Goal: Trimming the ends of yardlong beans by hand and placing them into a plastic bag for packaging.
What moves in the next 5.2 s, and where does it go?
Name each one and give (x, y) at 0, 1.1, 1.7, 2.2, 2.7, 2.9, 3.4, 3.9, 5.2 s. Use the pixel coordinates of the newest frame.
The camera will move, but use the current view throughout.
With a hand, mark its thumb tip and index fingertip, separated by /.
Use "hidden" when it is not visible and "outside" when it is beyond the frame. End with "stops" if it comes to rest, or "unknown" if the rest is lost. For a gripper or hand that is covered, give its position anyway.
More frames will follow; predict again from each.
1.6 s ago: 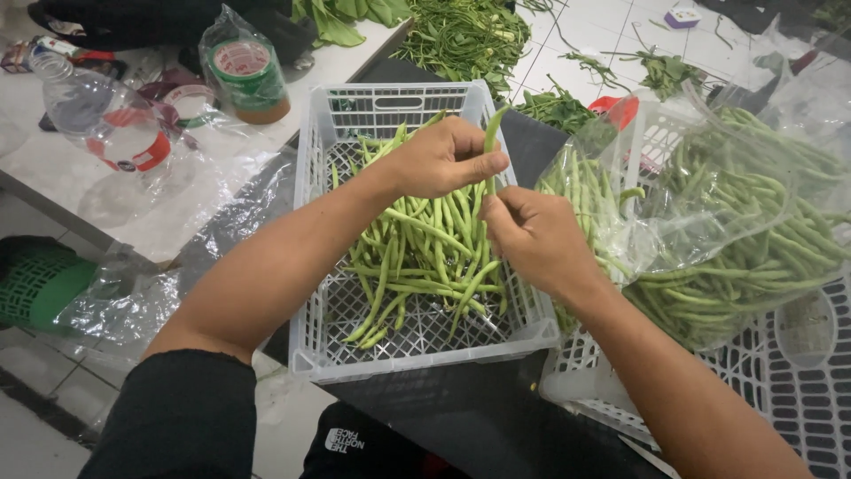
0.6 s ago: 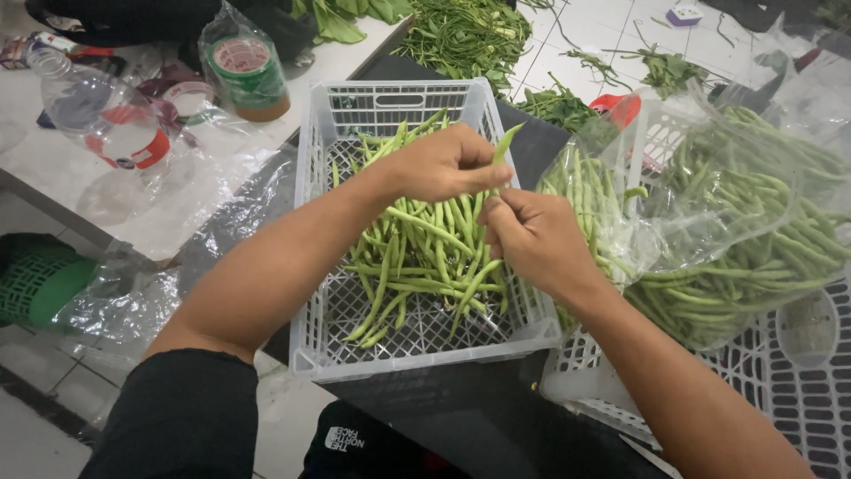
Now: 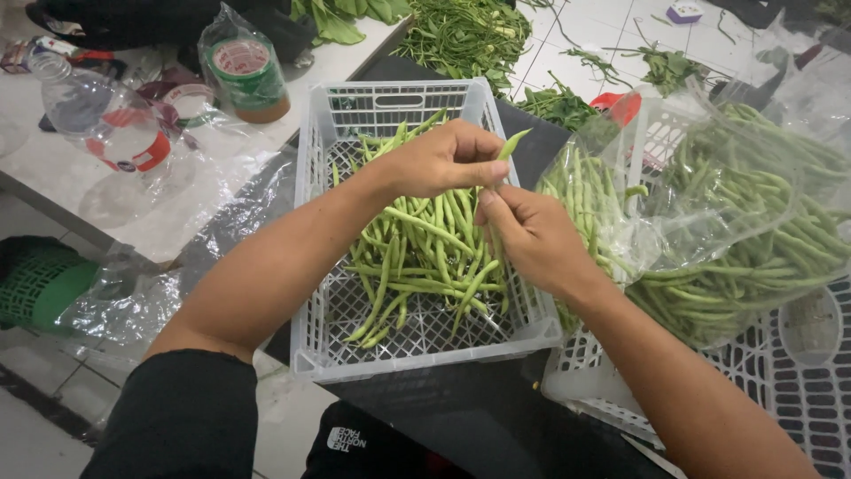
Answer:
green bean pod: (493, 190) (489, 212) (490, 211) (493, 218) (498, 224) (495, 225) (500, 218) (496, 211) (504, 211)
left hand: (516, 170)/(495, 196) (507, 159)/(509, 180) (500, 159)/(511, 171) (505, 164)/(509, 181) (506, 172)/(506, 188) (503, 169)/(505, 187) (505, 198)/(482, 217) (514, 220)/(479, 238) (522, 218)/(490, 246)
right hand: (487, 195)/(481, 234) (487, 197)/(487, 231) (488, 197)/(477, 207) (488, 195)/(480, 211) (487, 188)/(481, 201) (484, 195)/(473, 210) (517, 179)/(503, 203) (523, 170)/(501, 170) (505, 169)/(496, 192)

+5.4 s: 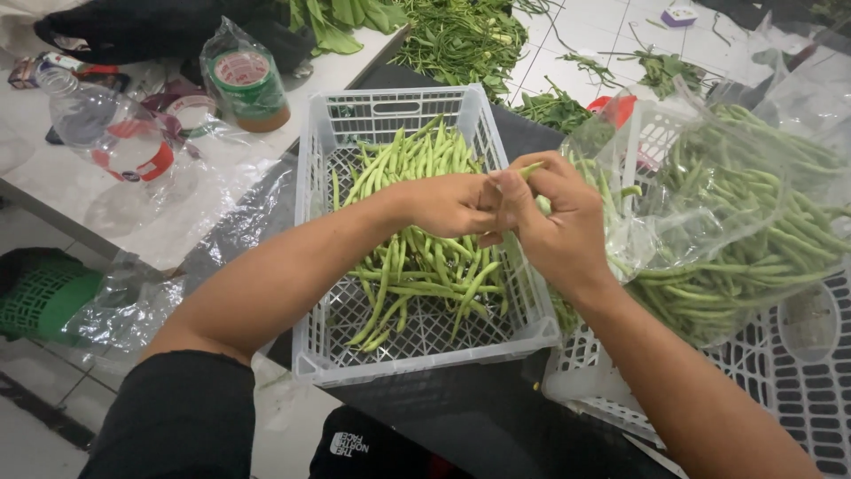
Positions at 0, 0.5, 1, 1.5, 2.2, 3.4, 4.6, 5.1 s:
green bean pod: (503, 213) (504, 212) (510, 207) (518, 188) (528, 176) (502, 168) (507, 160) (454, 119)
left hand: (520, 222)/(496, 249) (525, 224)/(481, 251) (520, 236)/(491, 253) (526, 228)/(502, 244) (514, 212)/(506, 234) (514, 151)/(509, 169) (510, 179)/(497, 185) (464, 122)/(415, 136)
right hand: (503, 171)/(505, 212) (511, 171)/(514, 203) (520, 168)/(510, 193) (518, 163)/(505, 196) (507, 172)/(499, 235) (479, 205)/(482, 256) (482, 190)/(487, 241) (463, 286)/(475, 300)

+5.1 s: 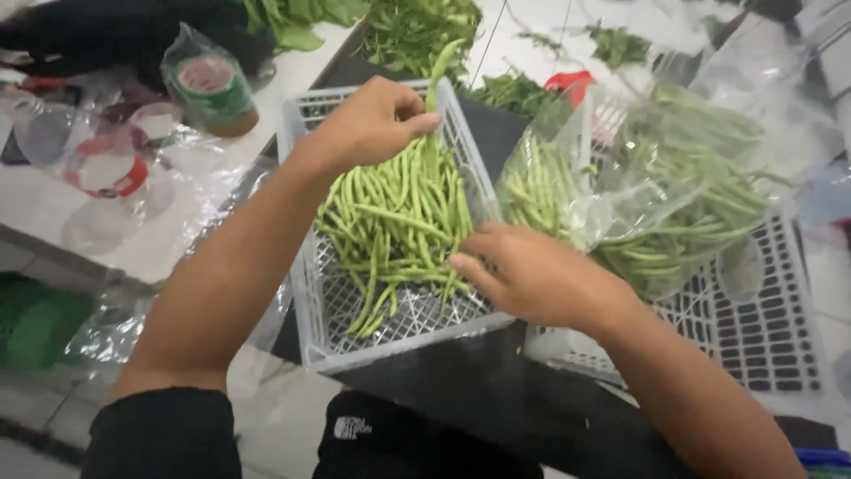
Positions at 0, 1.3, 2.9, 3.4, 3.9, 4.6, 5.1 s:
green bean pod: (431, 113) (391, 220) (782, 142) hidden hidden hidden hidden
left hand: (440, 115)/(397, 131) (400, 199)/(382, 221) (593, 256)/(537, 251) (541, 188)/(507, 208) (523, 166)/(493, 190) (475, 166)/(478, 169) (459, 156)/(455, 156)
right hand: (451, 263)/(461, 275) (640, 130)/(628, 136) (736, 155)/(733, 153) unknown

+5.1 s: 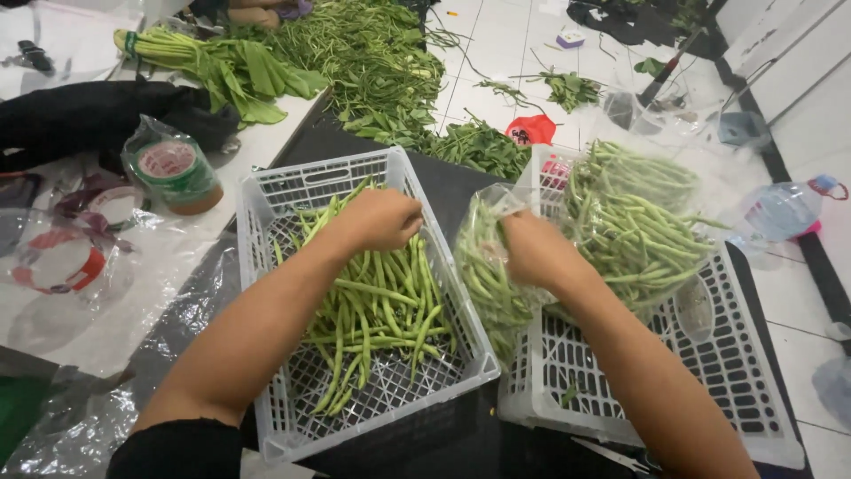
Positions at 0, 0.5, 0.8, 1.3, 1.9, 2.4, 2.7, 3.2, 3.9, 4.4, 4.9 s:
green bean pod: hidden (561, 174) (482, 202) (443, 205) (443, 203) (451, 233) (437, 246) (441, 242) (466, 257) (463, 266) (457, 255)
left hand: (416, 227)/(413, 225) (426, 217)/(415, 221) (423, 197)/(457, 187) (407, 154)/(414, 176) (396, 155)/(400, 179) (410, 191)/(411, 206) (414, 194)/(419, 193) (425, 202)/(424, 207) (466, 250)/(454, 257) (457, 261)/(453, 264) (450, 254)/(452, 259)
right hand: (515, 263)/(506, 244) (551, 186)/(550, 184) (493, 227)/(489, 217) (455, 241)/(453, 233) (477, 230)/(478, 238) (485, 251)/(493, 272) (464, 273)/(464, 278) (460, 263)/(464, 273) (472, 261)/(469, 269) (466, 274)/(469, 277) (469, 268)/(468, 272)

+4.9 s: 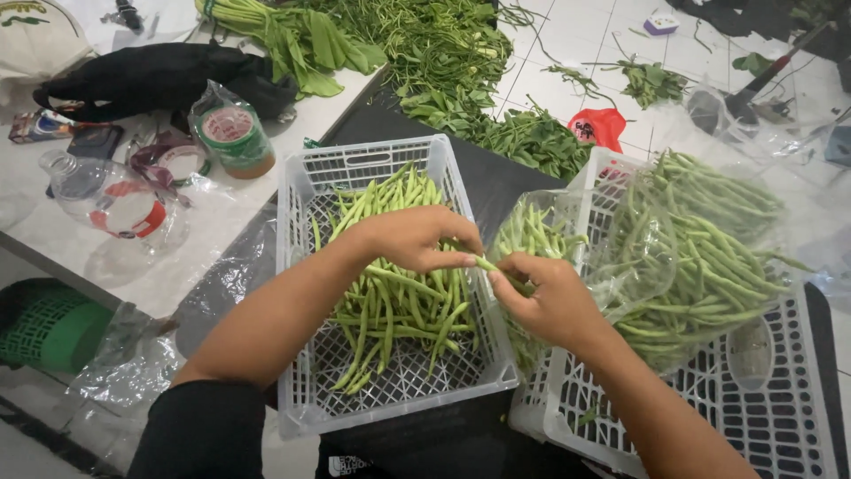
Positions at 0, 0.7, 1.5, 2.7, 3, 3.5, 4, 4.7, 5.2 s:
left hand: (476, 262)/(478, 266) (482, 270)/(485, 275) (473, 277)/(473, 272) (484, 282)/(478, 275) (486, 276)/(480, 275) (485, 260)/(483, 260) (487, 270)/(488, 271) stops
right hand: (494, 278)/(493, 282) (494, 278)/(492, 279) (485, 295)/(491, 293) (488, 296)/(496, 300) (481, 290)/(501, 305) (493, 280)/(501, 296) stops

